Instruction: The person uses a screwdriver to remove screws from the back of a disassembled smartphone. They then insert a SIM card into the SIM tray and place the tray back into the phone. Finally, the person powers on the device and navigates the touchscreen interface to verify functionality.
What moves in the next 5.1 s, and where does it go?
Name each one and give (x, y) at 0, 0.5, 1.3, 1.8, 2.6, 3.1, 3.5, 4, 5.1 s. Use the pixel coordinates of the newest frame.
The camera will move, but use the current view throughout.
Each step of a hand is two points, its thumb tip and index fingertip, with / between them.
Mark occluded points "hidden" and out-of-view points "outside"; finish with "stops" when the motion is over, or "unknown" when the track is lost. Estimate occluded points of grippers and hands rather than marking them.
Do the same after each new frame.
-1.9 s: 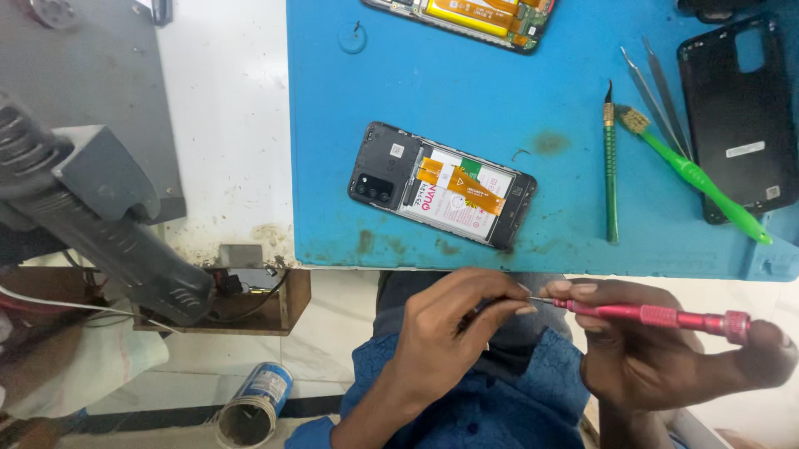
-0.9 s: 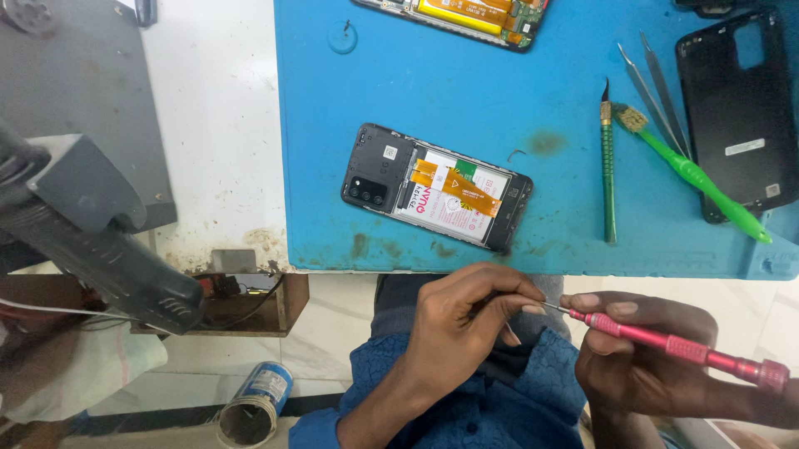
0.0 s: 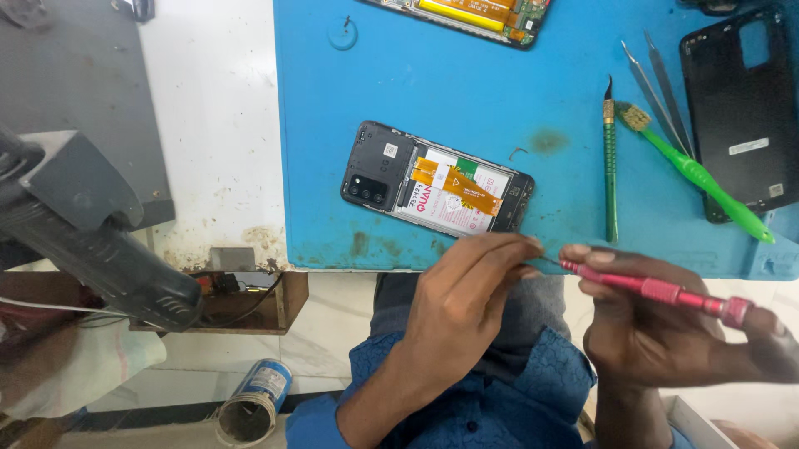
red precision screwdriver: (652, 288) (601, 222) (589, 213) (581, 205) (627, 190) (624, 181) (629, 178) (631, 175) (662, 181)
left hand: (514, 275)/(528, 247) (489, 239)/(517, 203) (473, 227)/(501, 194) (468, 230)/(497, 179) (361, 114)/(354, 92) (348, 9)/outside outside (320, 5)/outside (300, 48)/(305, 28)
right hand: (600, 268)/(628, 260) (570, 209)/(658, 212) (540, 212)/(658, 208) (527, 210)/(655, 191) (575, 198)/(698, 197) (579, 191)/(703, 176) (584, 189)/(702, 169) (587, 182)/(706, 166) (624, 192)/(776, 175)

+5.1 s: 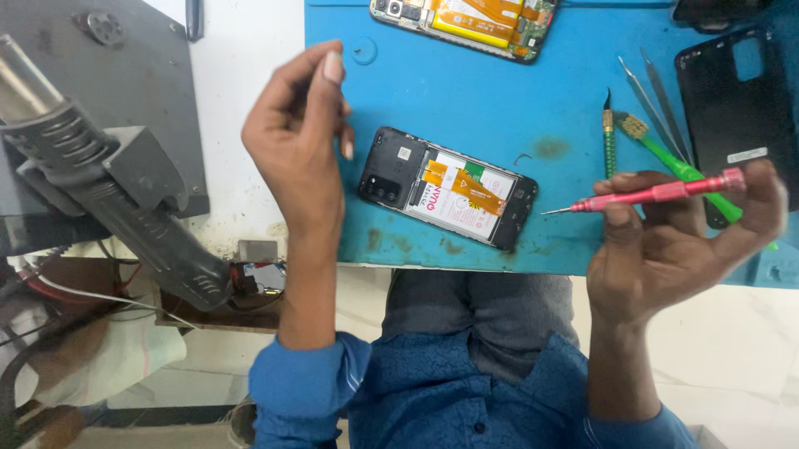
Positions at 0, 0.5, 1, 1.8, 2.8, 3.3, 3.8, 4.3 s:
red precision screwdriver: (652, 195) (638, 309) (655, 338) (652, 340) (605, 185) (604, 180) (601, 190) (616, 181)
left hand: (332, 72)/(337, 55) (486, 277)/(502, 277) (503, 288)/(517, 288) (514, 286)/(522, 278) (504, 221)/(521, 154) (497, 220)/(509, 140) (494, 223)/(504, 142) (481, 204)/(477, 138)
right hand: (619, 205)/(752, 189) (596, 300)/(603, 292) (615, 320)/(619, 304) (602, 324)/(626, 301) (557, 196)/(670, 165) (545, 199)/(652, 169) (550, 196)/(662, 168) (564, 182)/(674, 161)

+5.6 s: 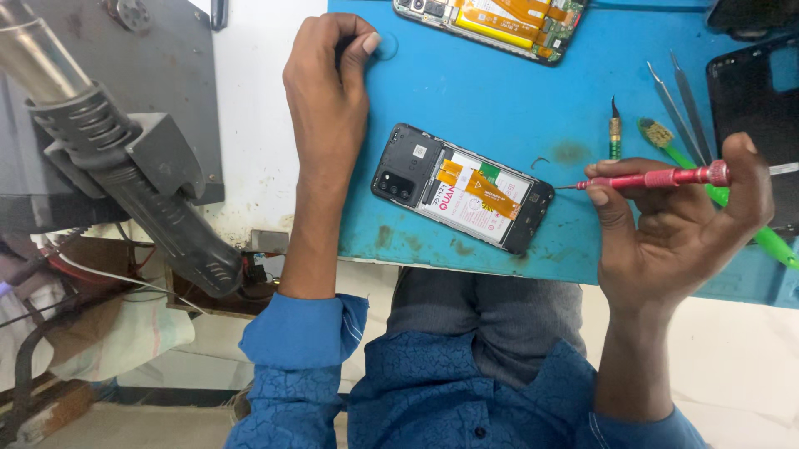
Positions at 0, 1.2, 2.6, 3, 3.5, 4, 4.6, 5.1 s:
red precision screwdriver: (649, 180) (649, 183) (651, 184) (650, 183) (650, 184) (650, 182) (685, 235) (673, 360)
left hand: (370, 34)/(361, 37) (379, 29)/(360, 48) (386, 40)/(369, 42) (377, 19)/(360, 44) (371, 30)/(371, 33) (379, 35)/(375, 32) (427, 194)/(426, 185) (533, 328)/(536, 321)
right hand: (600, 191)/(728, 165) (603, 196)/(727, 168) (600, 193)/(729, 164) (600, 193)/(725, 166) (602, 193)/(729, 160) (604, 196)/(726, 168) (631, 229)/(752, 222) (615, 347)/(620, 337)

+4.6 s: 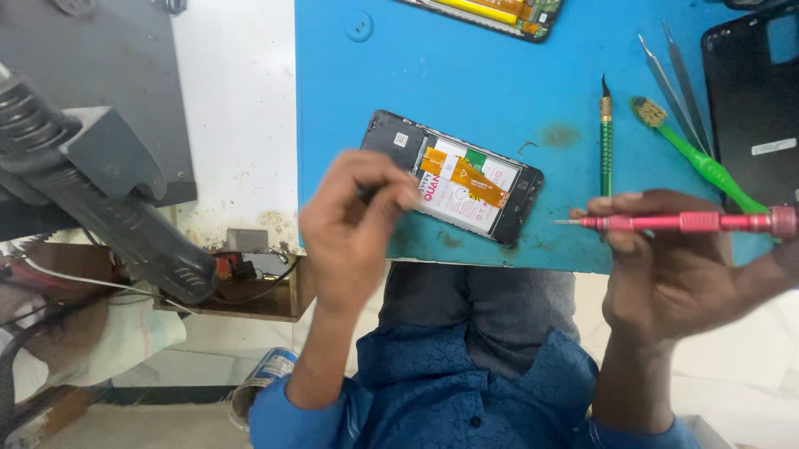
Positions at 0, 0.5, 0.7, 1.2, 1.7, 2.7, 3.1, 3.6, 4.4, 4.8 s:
red precision screwdriver: (684, 222) (672, 348) (660, 341) (665, 346) (656, 354) (587, 245) (584, 226) (587, 243) (696, 266) (676, 320)
left hand: (410, 189)/(408, 180) (528, 323)/(530, 316) (521, 316)/(528, 313) (516, 310)/(526, 308) (507, 307)/(510, 299) (493, 247)/(516, 217) (460, 220)/(463, 190) (359, 56)/(346, 35) (412, 199)/(412, 191) (514, 308)/(512, 288)
right hand: (627, 216)/(757, 207) (612, 336)/(617, 326) (604, 331)/(610, 324) (609, 332)/(605, 325) (596, 331)/(599, 327) (556, 240)/(640, 240) (537, 231)/(653, 205) (546, 240)/(640, 236) (643, 265)/(784, 274) (624, 311)/(685, 298)

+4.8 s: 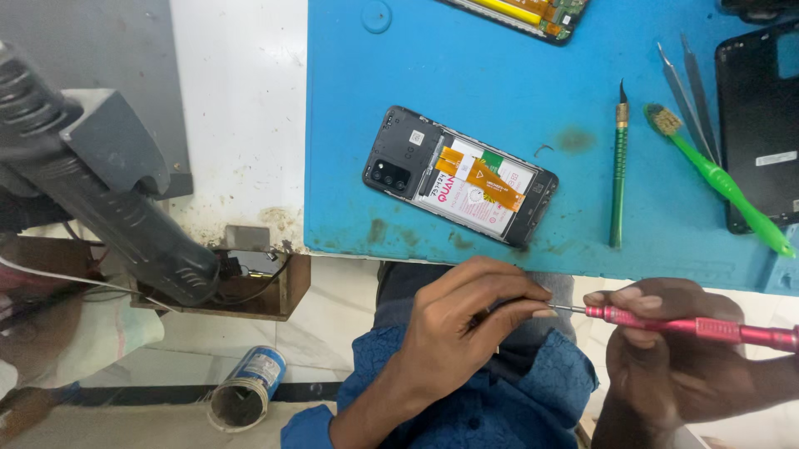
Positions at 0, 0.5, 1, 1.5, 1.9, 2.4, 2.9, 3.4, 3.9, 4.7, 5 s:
red precision screwdriver: (697, 327) (634, 324) (616, 254) (593, 236) (583, 227) (574, 237) (587, 222) (606, 234) (644, 244) (701, 341) (697, 337)
left hand: (536, 311)/(536, 291) (519, 293)/(522, 277) (489, 259)/(525, 229) (483, 248)/(522, 213) (495, 233)/(515, 193) (494, 230)/(509, 195) (454, 201)/(453, 175) (396, 7)/outside (441, 168)/(445, 160) (550, 319)/(548, 307) (545, 315)/(544, 306)
right hand: (644, 316)/(705, 305) (582, 302)/(651, 289) (595, 241)/(692, 243) (572, 233)/(644, 229) (588, 302)/(657, 216) (564, 281)/(645, 213) (534, 226)/(647, 209) (547, 222)/(677, 220) (585, 237)/(746, 231) (634, 323)/outside (636, 318)/outside

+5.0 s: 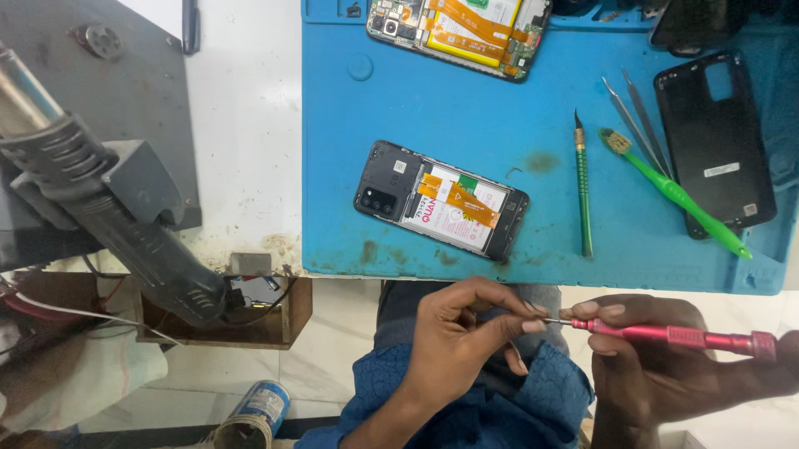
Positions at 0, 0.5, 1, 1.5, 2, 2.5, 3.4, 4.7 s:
red precision screwdriver: (668, 334) (649, 333) (617, 275) (580, 266) (541, 273) (539, 274) (584, 244) (585, 240)
opened phone with yellow battery: (458, 27) (458, 27) (458, 27) (458, 27) (458, 27) (458, 27) (486, 9) (461, 23)
left hand: (526, 320)/(525, 312) (518, 310)/(519, 304) (512, 289)/(511, 251) (470, 246)/(468, 208) (469, 245)/(465, 212) (472, 247)/(469, 213) (446, 64)/outside (637, 51)/(644, 45)
right hand: (613, 321)/(788, 329) (599, 311)/(715, 334) (573, 276)/(689, 266) (548, 266)/(642, 254) (519, 277)/(566, 259) (522, 274)/(561, 265) (560, 239)/(647, 219) (558, 238)/(644, 209)

